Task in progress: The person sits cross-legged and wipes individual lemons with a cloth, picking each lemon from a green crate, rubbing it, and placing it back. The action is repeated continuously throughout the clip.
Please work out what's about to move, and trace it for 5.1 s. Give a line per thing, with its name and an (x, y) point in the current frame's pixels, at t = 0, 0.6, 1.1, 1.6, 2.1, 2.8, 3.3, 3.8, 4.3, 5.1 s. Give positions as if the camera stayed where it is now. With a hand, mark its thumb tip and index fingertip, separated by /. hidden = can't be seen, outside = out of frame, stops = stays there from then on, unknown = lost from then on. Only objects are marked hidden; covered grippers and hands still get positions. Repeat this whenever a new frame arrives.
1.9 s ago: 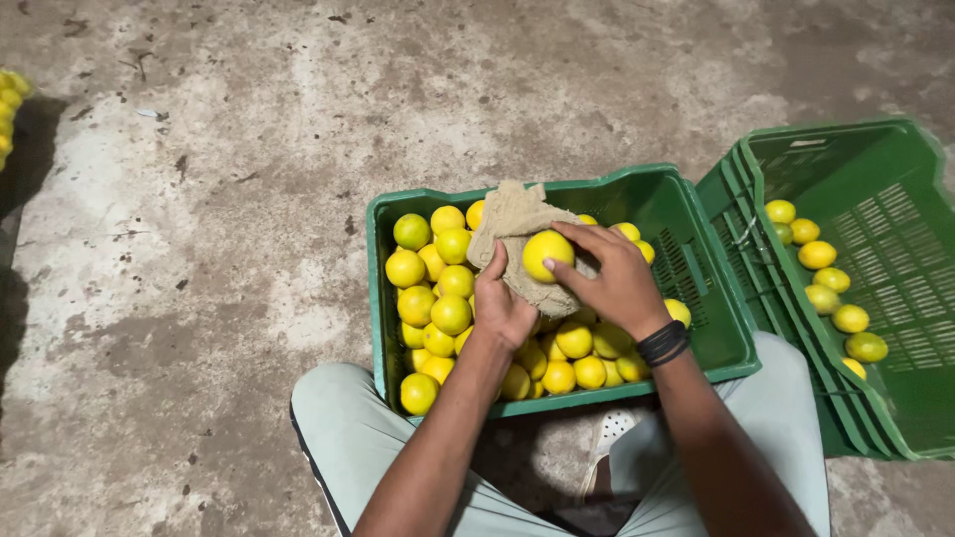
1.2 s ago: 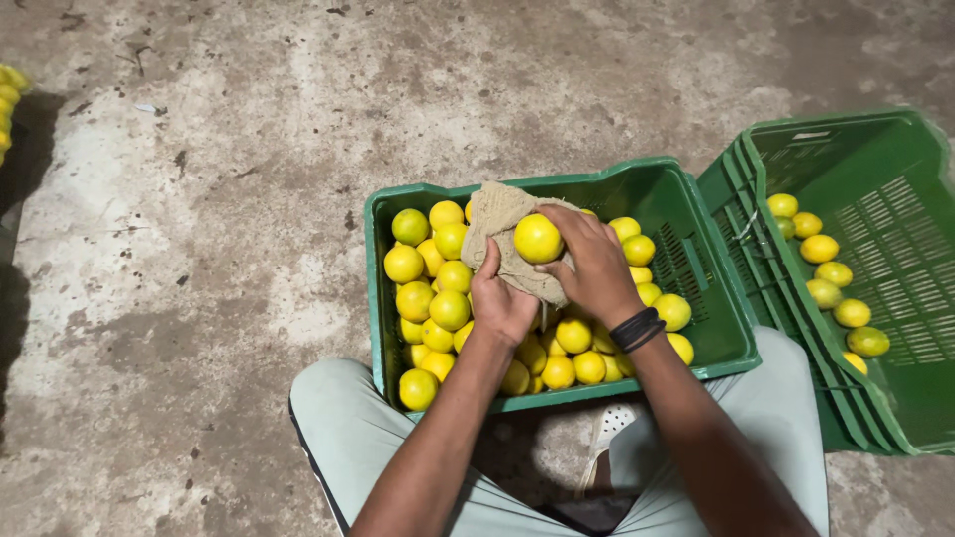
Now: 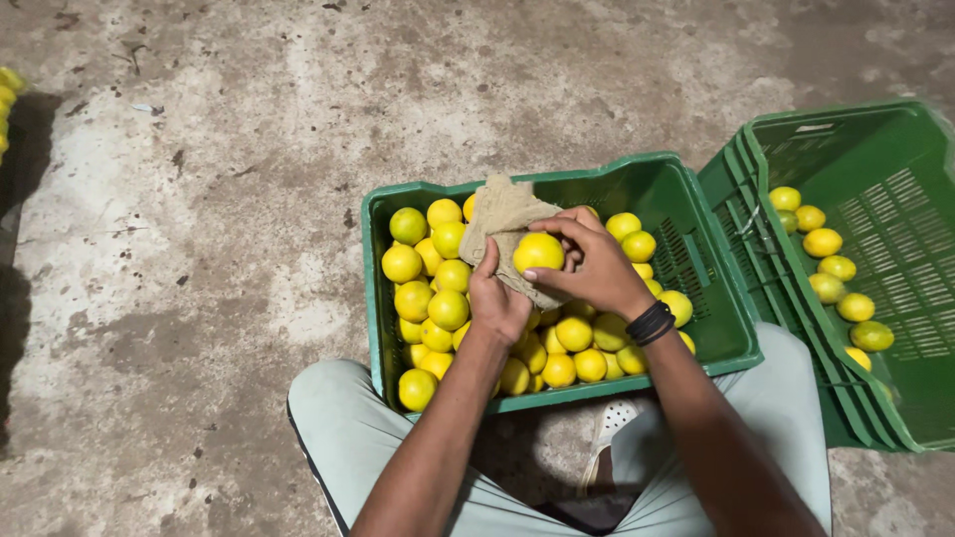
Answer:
beige cloth: (507, 224) (495, 214) (503, 225) (510, 226) (505, 228) (507, 212) (513, 211) (508, 208) (513, 210) (527, 226)
large yellow lemon: (537, 255) (527, 250) (541, 235) (553, 224) (541, 216) (532, 257) (536, 263) (533, 251) (544, 238) (550, 263)
left hand: (488, 236)/(521, 220) (478, 232)/(511, 215) (493, 235)/(527, 219) (492, 231)/(529, 212) (484, 230)/(520, 210) (482, 227)/(521, 211) (491, 227)/(532, 219) (485, 224)/(530, 212) (496, 230)/(531, 213) (506, 240)/(546, 227)
right hand: (531, 278)/(533, 231) (521, 273)/(524, 227) (526, 263)/(535, 209) (534, 247)/(566, 203) (540, 247)/(548, 192) (531, 276)/(528, 226) (531, 292)/(528, 231) (534, 279)/(533, 227) (536, 270)/(539, 211) (542, 288)/(564, 238)

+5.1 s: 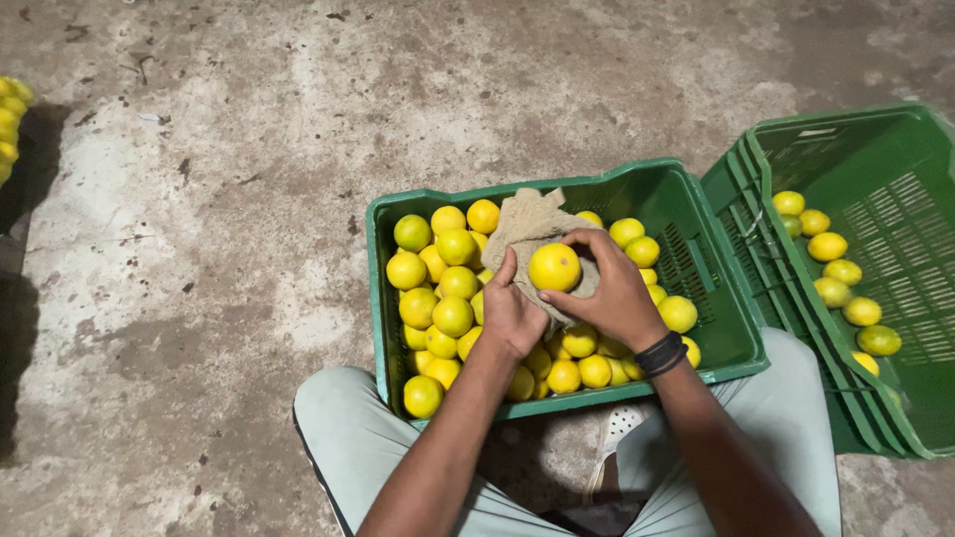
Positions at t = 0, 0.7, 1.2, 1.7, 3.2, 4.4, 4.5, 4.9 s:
beige cloth: (530, 231) (539, 240) (540, 235) (541, 236) (538, 249) (492, 239) (496, 241) (513, 251)
large yellow lemon: (554, 268) (563, 283) (564, 280) (570, 283) (569, 321) (820, 199) stops
left hand: (510, 245)/(549, 232) (519, 250)/(555, 241) (518, 247)/(554, 239) (524, 248)/(563, 240) (500, 247)/(537, 237) (436, 232)/(464, 210) (438, 232)/(470, 209) (466, 239)/(500, 225)
right hand: (546, 293)/(567, 244) (551, 305)/(552, 259) (550, 304)/(556, 251) (557, 308)/(553, 260) (553, 349)/(557, 297) (560, 309)/(565, 271) (563, 300)/(555, 272) (577, 253)/(596, 217)

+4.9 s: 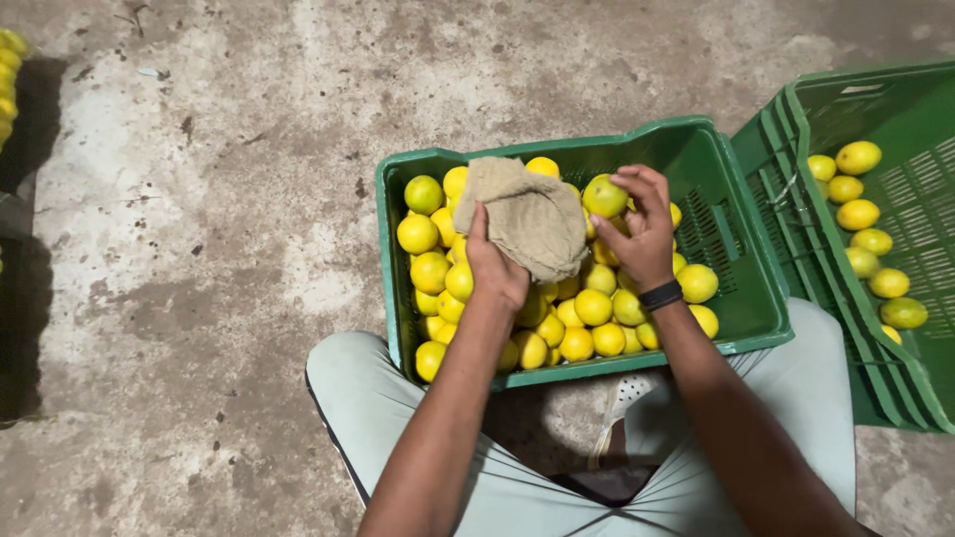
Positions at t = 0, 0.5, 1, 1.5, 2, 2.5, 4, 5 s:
beige cloth: (525, 216) (534, 207) (531, 200) (529, 197) (535, 202) (534, 198) (538, 195) (540, 189)
small greenish lemon: (604, 195) (562, 223) (562, 215) (550, 237) (566, 225) (553, 241) stops
left hand: (477, 204)/(512, 189) (512, 206)/(544, 198) (503, 204)/(537, 190) (503, 207)/(538, 194) (508, 205)/(548, 190) (502, 207)/(540, 196) (507, 201)/(548, 190) (521, 201)/(554, 193)
right hand: (592, 219)/(613, 181) (571, 227)/(577, 191) (561, 228)/(569, 191) (550, 255)/(548, 214) (571, 215)/(574, 195) (549, 248)/(553, 213) (549, 262)/(561, 213) (560, 265)/(547, 211)

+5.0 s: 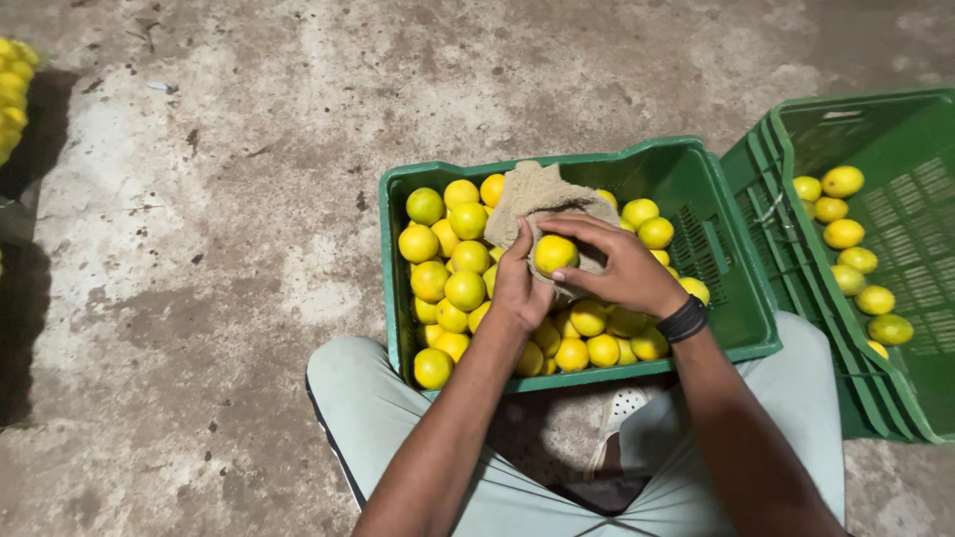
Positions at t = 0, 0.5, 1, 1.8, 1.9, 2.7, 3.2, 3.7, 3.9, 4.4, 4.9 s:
beige cloth: (537, 204) (554, 211) (536, 209) (540, 206) (539, 207) (537, 208) (540, 222) (543, 226) (508, 213) (495, 206) (528, 222)
small greenish lemon: (555, 255) (566, 264) (566, 239) (552, 265) (552, 260) (550, 260) (571, 264) (869, 220) (831, 230) hidden hidden
left hand: (518, 215)/(551, 209) (535, 219)/(576, 224) (523, 225)/(558, 216) (521, 225)/(563, 223) (518, 222)/(562, 229) (513, 213)/(564, 221) (519, 227)/(558, 222) (502, 214)/(528, 201) (478, 207)/(491, 194) (449, 202)/(468, 182) (479, 209)/(516, 193)
right hand: (556, 278)/(544, 225) (561, 282)/(554, 243) (557, 267)/(561, 217) (546, 287)/(546, 239) (541, 283)/(543, 242) (543, 289)/(539, 238) (554, 285)/(571, 239) (835, 229)/(862, 215) (727, 225)/(744, 208) (569, 205)/(606, 183) (592, 228)/(600, 173)

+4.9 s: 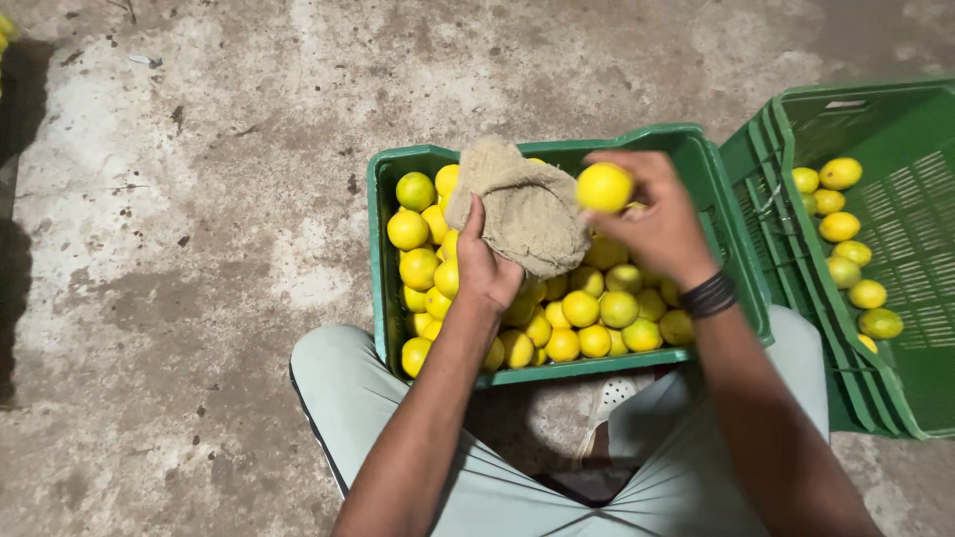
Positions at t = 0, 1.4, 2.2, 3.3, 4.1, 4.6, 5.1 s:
beige cloth: (522, 209) (526, 204) (539, 202) (547, 205) (532, 202) (521, 200) (515, 196)
round yellow lemon: (604, 188) (563, 214) (553, 262) (563, 266) (563, 228) (552, 219) (546, 212)
left hand: (473, 195)/(511, 179) (504, 207)/(542, 192) (512, 213)/(547, 205) (521, 218)/(561, 212) (512, 212)/(551, 199) (499, 207)/(537, 193) (491, 202)/(529, 186)
right hand: (587, 216)/(596, 160) (552, 240)/(569, 189) (562, 279)/(548, 224) (573, 275)/(562, 227) (555, 258)/(576, 206) (545, 253)/(564, 198) (545, 242)/(559, 189)

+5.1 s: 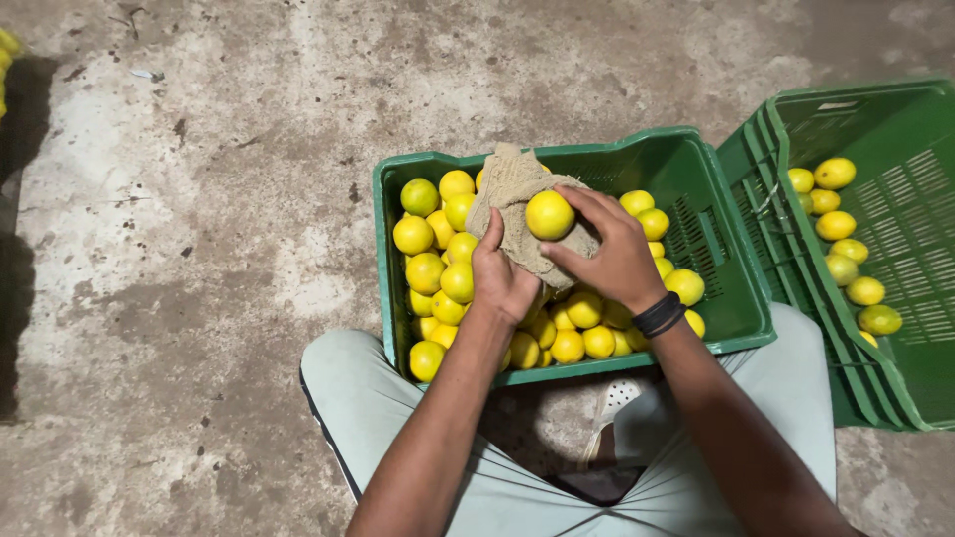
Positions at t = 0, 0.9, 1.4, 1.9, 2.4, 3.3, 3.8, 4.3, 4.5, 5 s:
beige cloth: (516, 201) (523, 196) (525, 198) (522, 186) (520, 194) (522, 188) (530, 190) stops
round yellow lemon: (549, 215) (542, 233) (546, 243) (529, 239) (545, 236) (538, 230) (542, 247) (549, 237) (560, 233) (556, 231)
left hand: (493, 207)/(530, 191) (494, 211)/(529, 195) (494, 212)/(530, 194) (487, 199)/(533, 190) (491, 207)/(526, 189) (497, 206)/(534, 191) (495, 205)/(538, 193) (503, 207)/(544, 193) (512, 213)/(548, 201) (510, 212)/(544, 198)
right hand: (547, 246)/(559, 193) (548, 255)/(551, 207) (550, 264)/(552, 213) (534, 265)/(539, 211) (544, 260)/(538, 205) (543, 257)/(543, 197) (544, 266)/(541, 211) (539, 252)/(549, 204) (547, 246)/(562, 209) (557, 260)/(560, 205)

